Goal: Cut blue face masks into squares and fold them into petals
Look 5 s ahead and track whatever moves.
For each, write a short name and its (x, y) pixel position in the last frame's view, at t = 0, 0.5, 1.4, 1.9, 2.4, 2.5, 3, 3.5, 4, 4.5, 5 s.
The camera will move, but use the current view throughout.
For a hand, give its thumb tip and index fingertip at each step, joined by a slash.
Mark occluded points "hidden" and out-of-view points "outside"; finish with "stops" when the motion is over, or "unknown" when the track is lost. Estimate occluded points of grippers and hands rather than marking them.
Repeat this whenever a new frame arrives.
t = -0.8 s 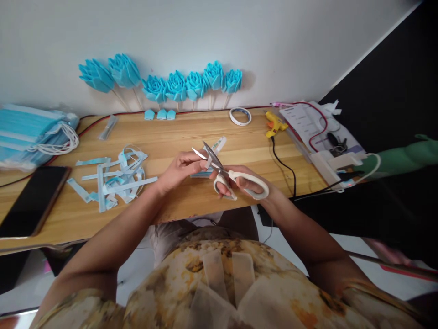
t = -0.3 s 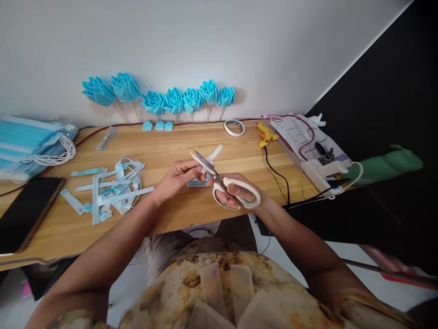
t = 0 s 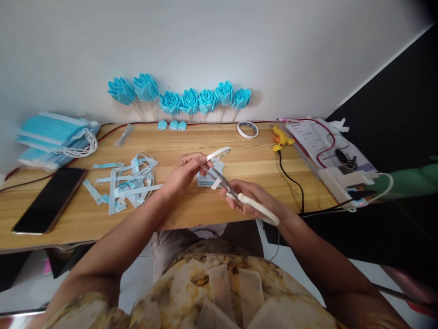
white-handled scissors: (235, 195) (237, 187) (235, 186) (237, 184) (243, 191) (242, 192) (239, 191) (239, 190) (240, 191) (240, 191) (229, 202)
white tape strip: (218, 153) (218, 151) (225, 157) (227, 156) (219, 155) (218, 154) (223, 158) (225, 158) (226, 158) (227, 157) (221, 154)
left hand: (207, 157)/(210, 167) (206, 155)/(210, 168) (214, 167)/(214, 175) (218, 165)/(219, 171) (211, 161)/(212, 168) (211, 159)/(213, 167) (215, 164)/(206, 180) (216, 169)/(207, 183) (213, 168)/(209, 182) (217, 170)/(216, 178) (214, 161)/(211, 171)
right hand: (234, 211)/(218, 197) (248, 199)/(228, 195) (243, 191)/(222, 191) (239, 197)/(218, 191) (248, 204)/(230, 195) (250, 202)/(232, 196) (252, 200)/(228, 197) (250, 197)/(227, 196) (251, 193)/(229, 197) (248, 195)/(226, 197) (230, 222)/(215, 205)

